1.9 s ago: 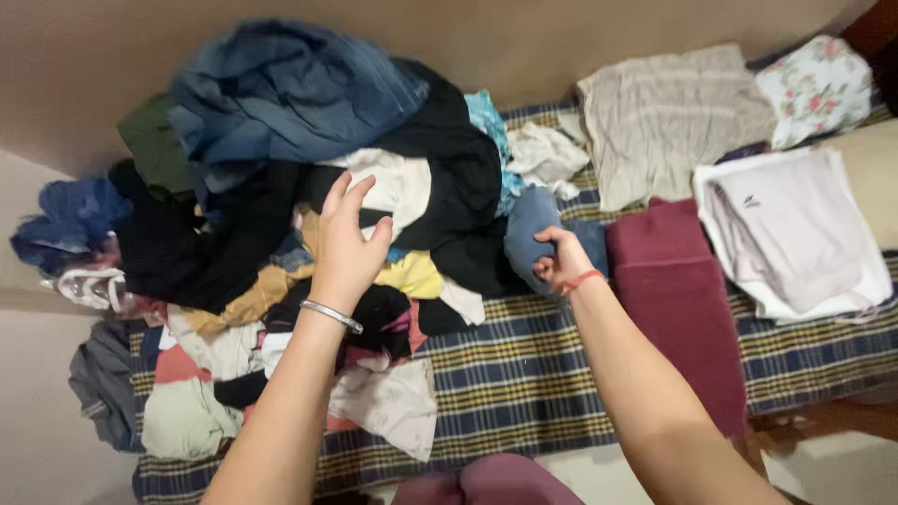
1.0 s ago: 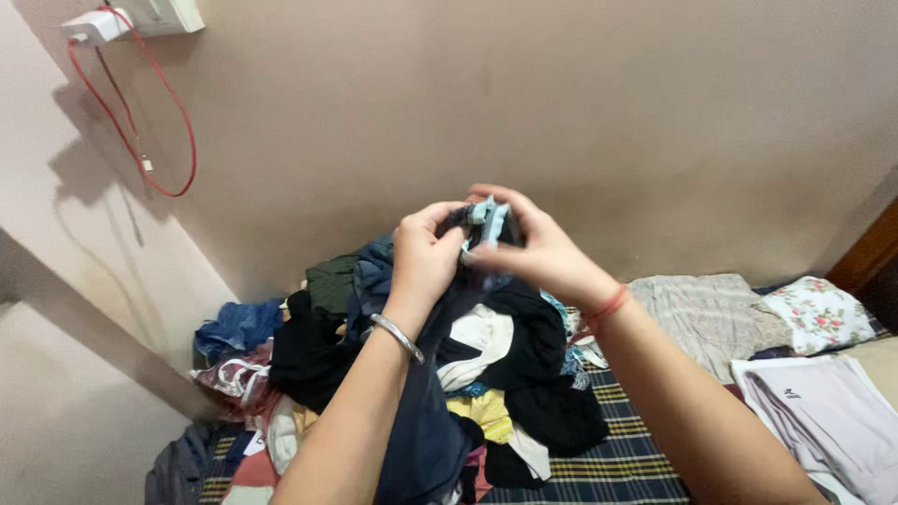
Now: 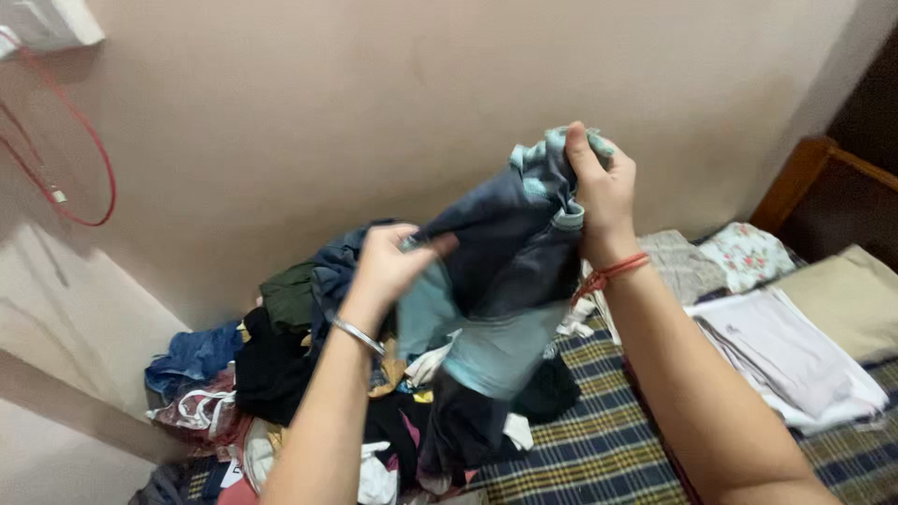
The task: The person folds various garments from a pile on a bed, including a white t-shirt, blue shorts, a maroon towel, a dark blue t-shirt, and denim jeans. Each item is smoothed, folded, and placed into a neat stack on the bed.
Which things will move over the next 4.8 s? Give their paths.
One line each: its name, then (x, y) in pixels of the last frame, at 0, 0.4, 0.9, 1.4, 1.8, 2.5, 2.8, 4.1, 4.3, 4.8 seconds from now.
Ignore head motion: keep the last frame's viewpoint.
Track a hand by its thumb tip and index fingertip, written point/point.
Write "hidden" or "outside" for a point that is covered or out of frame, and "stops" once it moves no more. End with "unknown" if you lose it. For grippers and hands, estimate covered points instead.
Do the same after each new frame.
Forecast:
navy t-shirt with light blue sleeves: (491, 288) (500, 282) (360, 305) (380, 319) (473, 338) (509, 382) (470, 362) (470, 368) (499, 375) (500, 374)
left hand: (447, 248)/(439, 246) (412, 178)/(411, 180) (262, 192)/(272, 191) (284, 181)/(307, 185) (410, 296)/(417, 217) (467, 272)/(466, 279) (435, 232)/(440, 237) (465, 310)/(468, 310) (513, 332)/(523, 329) (477, 305)/(488, 311)
right hand: (559, 124)/(548, 142) (556, 229)/(547, 182) (550, 197)/(538, 198) (435, 256)/(434, 256) (451, 197)/(439, 208) (494, 278)/(500, 270) (477, 310)/(480, 304) (517, 287)/(504, 293) (519, 275)/(505, 274) (505, 294)/(492, 293)

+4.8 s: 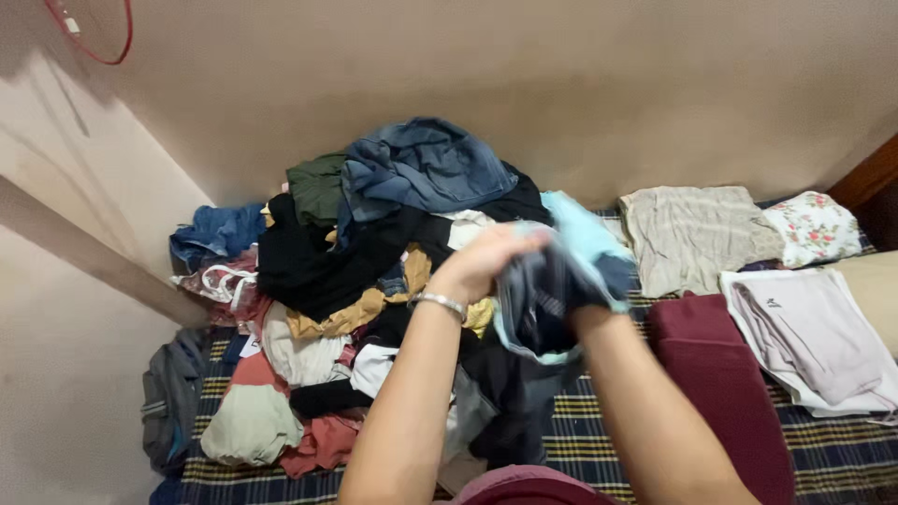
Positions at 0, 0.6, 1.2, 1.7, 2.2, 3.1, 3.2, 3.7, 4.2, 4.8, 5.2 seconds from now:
navy t-shirt with light blue sleeves: (544, 316) (509, 285) (530, 304) (545, 291) (504, 324) (513, 320) (533, 316) (511, 305) (500, 304) (555, 269) (567, 271)
left hand: (536, 241)/(545, 249) (412, 205)/(426, 204) (483, 253)/(482, 227) (486, 246)/(495, 247) (518, 261)/(504, 244) (527, 265)/(541, 258) (545, 265)/(554, 281) (453, 217)/(473, 220) (488, 211)/(508, 225) (508, 275)/(500, 263) (506, 283)/(503, 279)
right hand: (569, 235)/(553, 231) (659, 218)/(668, 206) (560, 243)/(553, 229) (635, 229)/(636, 213) (534, 280)/(526, 250) (567, 227)/(541, 239) (575, 238)/(542, 238) (548, 238)/(532, 260) (538, 290)/(557, 197) (640, 192)/(620, 184) (683, 170)/(667, 165)

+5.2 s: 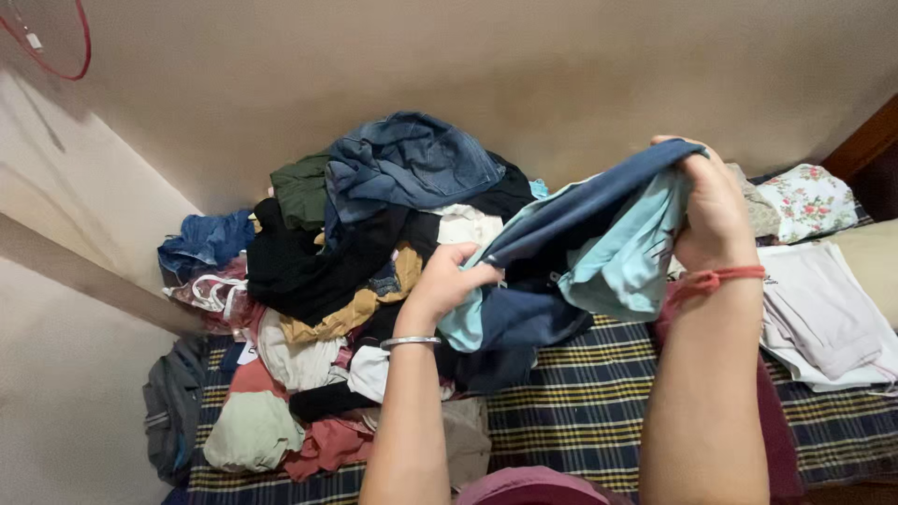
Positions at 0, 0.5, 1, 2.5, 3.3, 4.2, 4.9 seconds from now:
navy t-shirt with light blue sleeves: (561, 260) (498, 330) (527, 288) (539, 301) (504, 243) (531, 288) (522, 277)
left hand: (500, 275)/(498, 271) (490, 255)/(490, 250) (564, 266)/(549, 272) (493, 178)/(494, 196) (391, 246)/(386, 234) (514, 244)/(463, 185) (445, 247)/(460, 208)
right hand: (678, 150)/(661, 145) (575, 223)/(557, 215) (490, 243)/(488, 231) (508, 267)/(508, 257) (593, 184)/(581, 176) (522, 212)/(546, 187) (613, 205)/(688, 176)

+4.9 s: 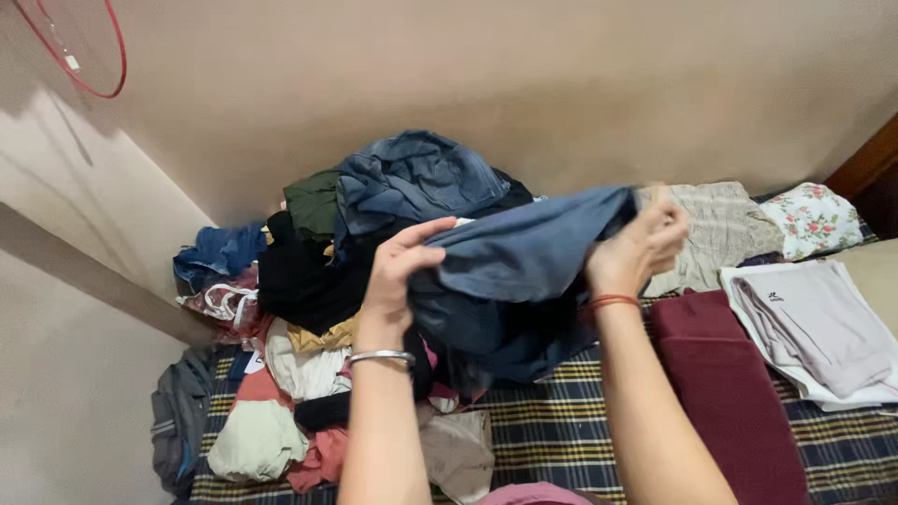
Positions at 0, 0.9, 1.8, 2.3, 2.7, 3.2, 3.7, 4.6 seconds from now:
navy t-shirt with light blue sleeves: (512, 288) (515, 297) (473, 313) (491, 295) (493, 301) (480, 277) (435, 238) (456, 258)
left hand: (437, 259)/(451, 222) (355, 239)/(346, 247) (356, 255)/(354, 252) (311, 309)/(292, 298) (302, 303)/(304, 287) (280, 249)/(272, 228) (258, 165)/(226, 139) (287, 187)/(317, 170)
right hand: (599, 219)/(667, 189) (596, 223)/(600, 218) (594, 236)/(578, 215) (657, 185)/(662, 176) (653, 182)/(644, 164) (668, 101)/(652, 102) (616, 81)/(601, 48) (599, 73)/(570, 90)

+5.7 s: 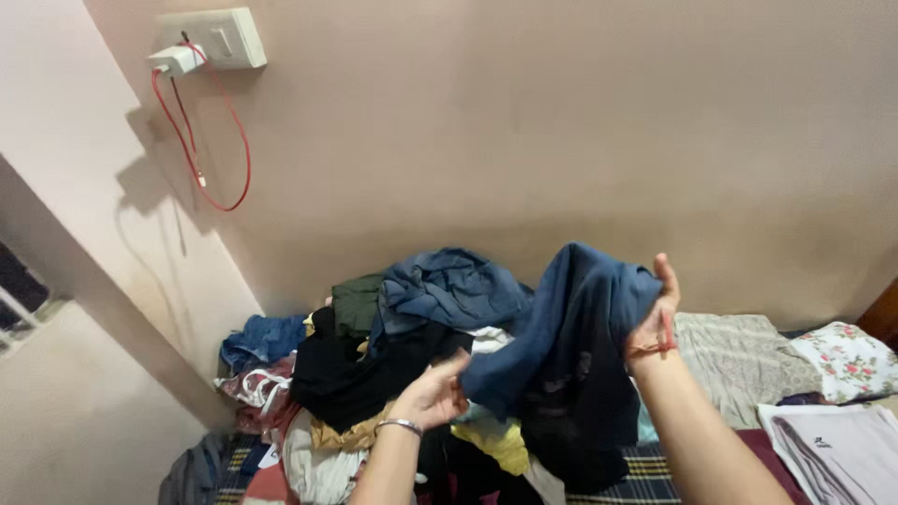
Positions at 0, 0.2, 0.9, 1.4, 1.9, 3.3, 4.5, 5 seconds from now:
navy t-shirt with light blue sleeves: (575, 351) (544, 353) (511, 372) (478, 416) (582, 387) outside (733, 449) outside
left hand: (459, 346)/(482, 358) (431, 323)/(445, 323) (392, 303)/(402, 295) (524, 350)/(520, 313) (455, 298)/(461, 304) outside outside outside
right hand: (659, 257)/(609, 257) (625, 268)/(611, 255) (589, 288)/(583, 286) (523, 330)/(513, 298) (634, 300)/(662, 285) outside outside outside

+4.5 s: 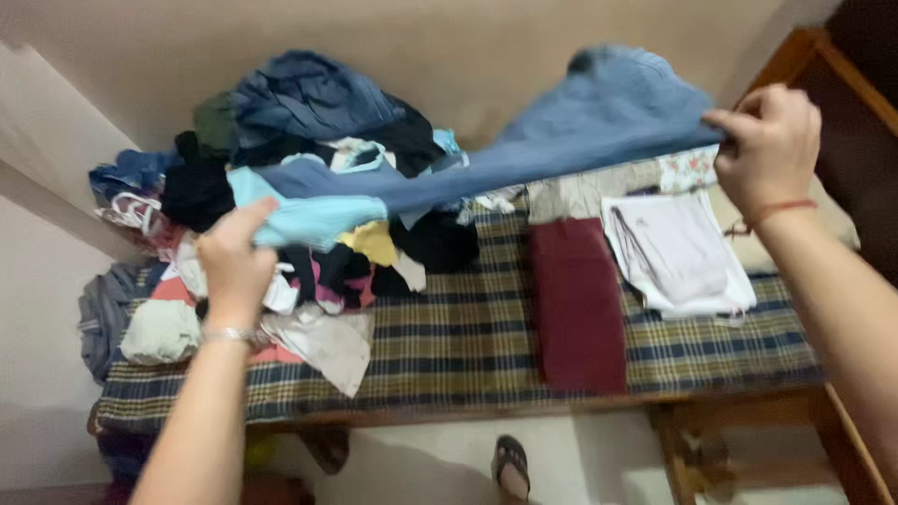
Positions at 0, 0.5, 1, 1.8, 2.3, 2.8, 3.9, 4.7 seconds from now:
navy t-shirt with light blue sleeves: (484, 171) (514, 307) (510, 310) (503, 300) (499, 303) (499, 304) (509, 315) (495, 310)
left hand: (261, 238)/(270, 203) (349, 389)/(363, 365) (361, 376)/(350, 370) (397, 357)/(374, 349) (371, 363)/(355, 355) (371, 272)/(361, 279) (410, 243)/(407, 241) (372, 332)/(372, 316)
right hand: (741, 138)/(711, 130) (668, 340)/(651, 335) (645, 333)/(645, 325) (613, 328)/(627, 334) (620, 326)/(641, 326) (594, 262)/(602, 257) (579, 241)/(580, 234) (593, 281)/(596, 267)

